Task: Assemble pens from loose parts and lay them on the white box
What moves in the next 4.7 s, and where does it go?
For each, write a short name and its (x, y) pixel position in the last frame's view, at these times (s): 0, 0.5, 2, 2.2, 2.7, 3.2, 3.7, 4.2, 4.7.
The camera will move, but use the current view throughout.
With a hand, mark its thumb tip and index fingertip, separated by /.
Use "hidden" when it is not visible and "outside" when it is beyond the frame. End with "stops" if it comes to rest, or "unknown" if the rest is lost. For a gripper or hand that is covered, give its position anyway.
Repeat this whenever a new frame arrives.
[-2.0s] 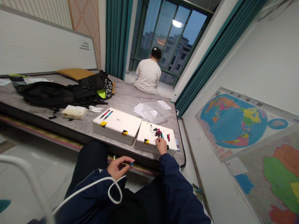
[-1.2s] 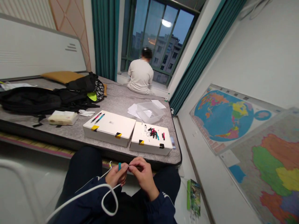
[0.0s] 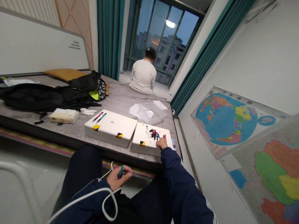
teal pen barrel: (121, 172) (119, 169) (119, 170) (120, 169) (119, 170) (126, 171) (128, 174) stops
white ink refill: hidden (160, 139) (130, 172) (130, 171) (129, 172) (135, 173) stops
left hand: (132, 173)/(131, 172) (130, 170)/(130, 170) (132, 171)/(134, 169) (132, 170)/(134, 168) (131, 171)/(133, 169) (138, 174)/(140, 172) (139, 177)/(141, 174) (139, 177)/(140, 176) (138, 176)/(140, 173)
right hand: (158, 142)/(159, 141) (157, 143)/(157, 145) (151, 145)/(151, 146) (151, 142)/(152, 141) (150, 140)/(149, 140) (142, 154)/(140, 153) (144, 156)/(143, 156) stops

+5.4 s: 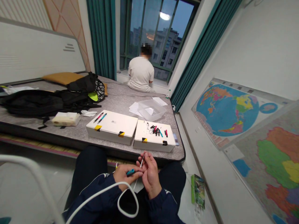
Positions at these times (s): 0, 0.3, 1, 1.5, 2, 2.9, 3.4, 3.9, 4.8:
teal pen barrel: (131, 172) (129, 171) (124, 170) (125, 168) (121, 165) (130, 151) (133, 152) (136, 163) (140, 159)
white ink refill: (140, 169) (139, 164) (141, 164) (147, 159) (146, 158) (146, 153) (148, 153) (155, 159) (154, 148)
left hand: (142, 173)/(143, 172) (140, 171)/(143, 168) (139, 170)/(142, 168) (141, 167)/(142, 166) (137, 163)/(139, 159) (142, 146)/(145, 143) (147, 151)/(149, 150) (148, 162)/(149, 164) (150, 160)/(151, 159)
right hand: (146, 154)/(145, 154) (144, 156)/(144, 155) (145, 159)/(144, 158) (159, 150)/(160, 149) (155, 150)/(157, 149) (155, 147)/(157, 147) (158, 145)/(159, 145) (158, 149)/(157, 146) (156, 144)/(155, 145)

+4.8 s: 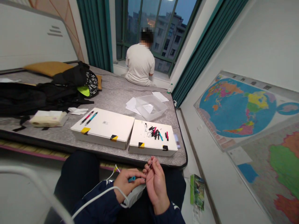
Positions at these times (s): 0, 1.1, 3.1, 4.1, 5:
teal pen barrel: (132, 179) (131, 187) (122, 162) (119, 153) (118, 151)
white ink refill: (151, 164) (154, 157) hidden hidden hidden
left hand: (146, 181)/(147, 178) (145, 184)/(148, 181) (133, 157)/(133, 158) (130, 151)/(131, 151) (129, 147)/(128, 149)
right hand: (154, 159)/(153, 159) (155, 158)/(153, 161) (170, 132)/(174, 139) (164, 132)/(163, 131) unknown

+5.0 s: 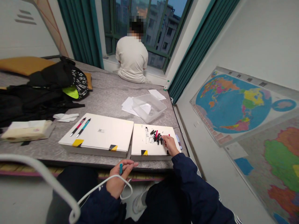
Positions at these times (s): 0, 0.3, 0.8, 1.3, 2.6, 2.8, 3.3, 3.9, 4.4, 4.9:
teal pen barrel: (121, 169) (126, 164) (128, 171) (123, 173) (119, 202) (120, 204) (126, 209) (136, 216) (131, 219) (133, 222)
black pen grip section: hidden hidden hidden hidden (150, 191) (150, 195) (151, 196) (158, 212) (159, 217) (160, 220)
left hand: (134, 163)/(132, 164) (137, 160)/(134, 161) (139, 167)/(137, 168) (135, 169)/(137, 167) (144, 200)/(138, 183) (143, 203)/(139, 189) (148, 207)/(145, 195) (152, 218)/(153, 223) outside/(154, 218) outside/(156, 217)

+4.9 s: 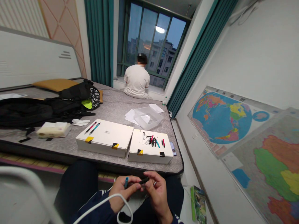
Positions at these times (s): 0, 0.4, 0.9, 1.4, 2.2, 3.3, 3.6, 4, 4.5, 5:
teal pen barrel: (126, 182) (127, 183) (125, 184) (124, 182) (124, 190) (122, 183) (118, 177) (134, 193) (135, 195) (133, 190)
white ink refill: (154, 185) hidden hidden hidden hidden hidden hidden (149, 185) (148, 184) (150, 180)
black pen grip section: (144, 181) (144, 182) (141, 181) (139, 182) (139, 183) (137, 182) (124, 174) hidden hidden hidden
small silver pen tip: hidden hidden hidden (134, 182) (134, 183) (132, 181) (127, 172) hidden hidden hidden
left hand: (142, 184)/(142, 184) (143, 185)/(143, 185) (138, 183)/(139, 181) (135, 180)/(137, 187) (134, 185)/(137, 184) (135, 182)/(136, 181) (131, 172)/(134, 173) (143, 200)/(142, 197) (147, 200)/(148, 199) (145, 195)/(146, 195)
right hand: (146, 183)/(144, 175) (147, 181)/(148, 178) (145, 177)/(148, 185) (142, 185)/(142, 187) (143, 182)/(145, 193) (141, 179)/(140, 192) (150, 176)/(145, 174) (158, 170)/(152, 171) (157, 170)/(149, 169) (157, 170)/(148, 171)

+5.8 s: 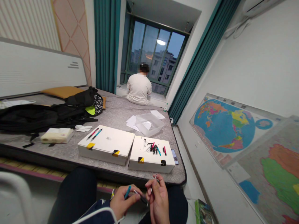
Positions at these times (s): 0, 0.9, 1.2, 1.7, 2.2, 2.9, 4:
teal pen barrel: (128, 192) (119, 179) (120, 182) (130, 193) (131, 197) (126, 197) (128, 190)
white ink refill: (151, 190) (146, 184) (143, 189) hidden hidden (148, 195) (148, 183)
black pen grip section: (143, 199) (138, 181) (136, 185) hidden hidden (138, 197) (139, 187)
small silver pen tip: (136, 193) (130, 183) (129, 181) hidden hidden hidden hidden
left hand: (141, 195)/(142, 195) (132, 179)/(133, 178) (135, 181)/(134, 180) (141, 200)/(140, 198) (141, 204)/(140, 203) (139, 199)/(140, 197) (135, 194)/(138, 186)
right hand: (154, 180)/(154, 176) (146, 186)/(144, 185) (144, 189)/(141, 190) (141, 191)/(139, 188) (142, 188)/(139, 190) (159, 183)/(152, 186) (126, 197)/(124, 192)

